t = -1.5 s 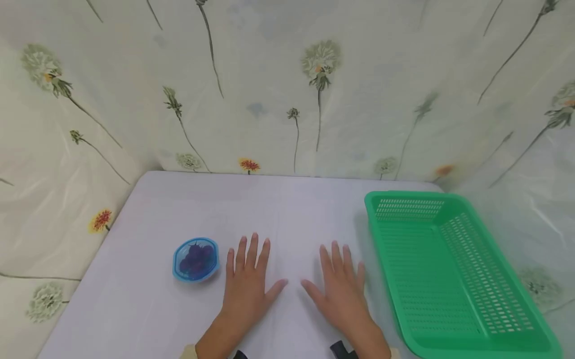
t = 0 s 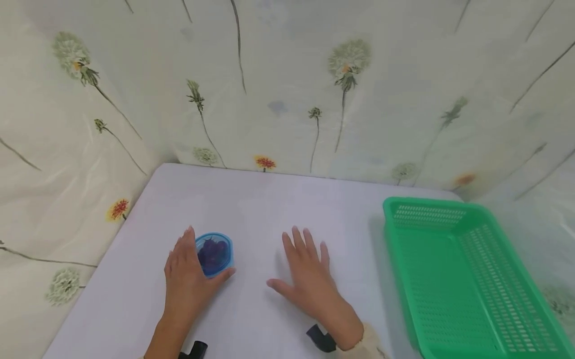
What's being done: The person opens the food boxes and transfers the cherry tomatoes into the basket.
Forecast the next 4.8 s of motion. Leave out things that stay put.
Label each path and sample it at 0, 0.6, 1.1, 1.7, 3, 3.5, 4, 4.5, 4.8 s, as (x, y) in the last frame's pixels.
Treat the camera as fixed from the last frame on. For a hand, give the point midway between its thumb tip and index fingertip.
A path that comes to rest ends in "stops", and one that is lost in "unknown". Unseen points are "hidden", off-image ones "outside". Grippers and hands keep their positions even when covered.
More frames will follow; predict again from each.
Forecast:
blue plastic lid: (213, 253) (213, 253) (211, 252) (213, 250) (293, 239) stops
right hand: (287, 255) (255, 251) (225, 251) (223, 253) (300, 238) (278, 233) (230, 246) (222, 249) (221, 249)

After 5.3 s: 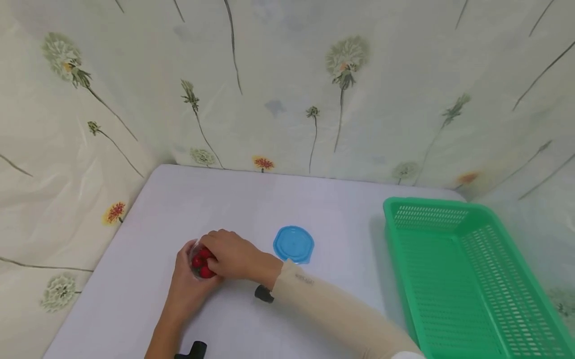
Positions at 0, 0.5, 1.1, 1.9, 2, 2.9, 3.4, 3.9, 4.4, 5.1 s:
red cherry tomato: hidden (202, 257) (252, 240) (326, 228) (337, 223) (415, 227) (409, 236) stops
right hand: (220, 252) (216, 255) (262, 243) (333, 230) (344, 226) (418, 227) (413, 235) (400, 201) (310, 222) (226, 254)

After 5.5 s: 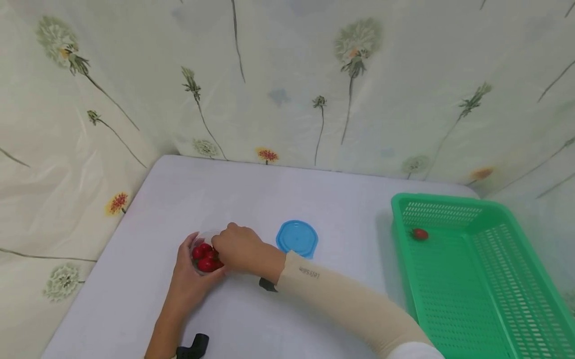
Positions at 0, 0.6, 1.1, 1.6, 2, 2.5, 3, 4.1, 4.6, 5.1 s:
red cherry tomato: hidden (217, 249) (216, 245) (235, 241) (271, 233) (332, 226) (395, 215) (420, 244) stops
right hand: (236, 254) (232, 250) (230, 245) (247, 243) (284, 237) (341, 230) (401, 220) (426, 244) (425, 242) (422, 240)

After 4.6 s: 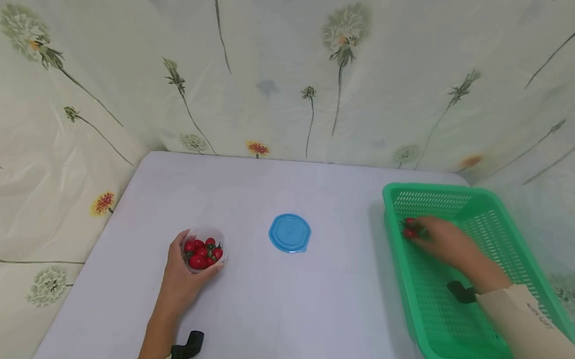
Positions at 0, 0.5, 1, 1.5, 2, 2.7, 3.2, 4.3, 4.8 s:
red cherry tomato: hidden hidden hidden hidden hidden hidden (194, 251) (206, 228) (254, 210)
right hand: (416, 232) (413, 230) (403, 202) (300, 224) (228, 252) (210, 256) (210, 251) (221, 231) (266, 213)

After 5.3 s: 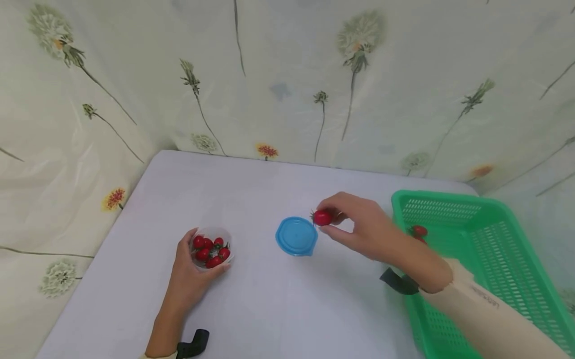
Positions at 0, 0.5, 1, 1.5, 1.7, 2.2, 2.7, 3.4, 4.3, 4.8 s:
red cherry tomato: (322, 217) (389, 210) (423, 224) (414, 241) stops
right hand: (329, 223) (391, 215) (424, 226) (416, 242) (416, 244) (419, 232) (408, 214) (307, 229) (227, 257) (224, 259)

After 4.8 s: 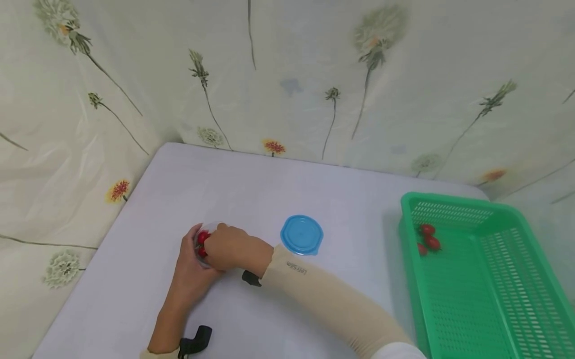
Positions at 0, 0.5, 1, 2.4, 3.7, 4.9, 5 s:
red cherry tomato: hidden hidden hidden (230, 249) (393, 224) (420, 238) (420, 237)
right hand: (229, 256) (228, 256) (230, 258) (245, 252) (397, 227) (426, 251) (425, 252)

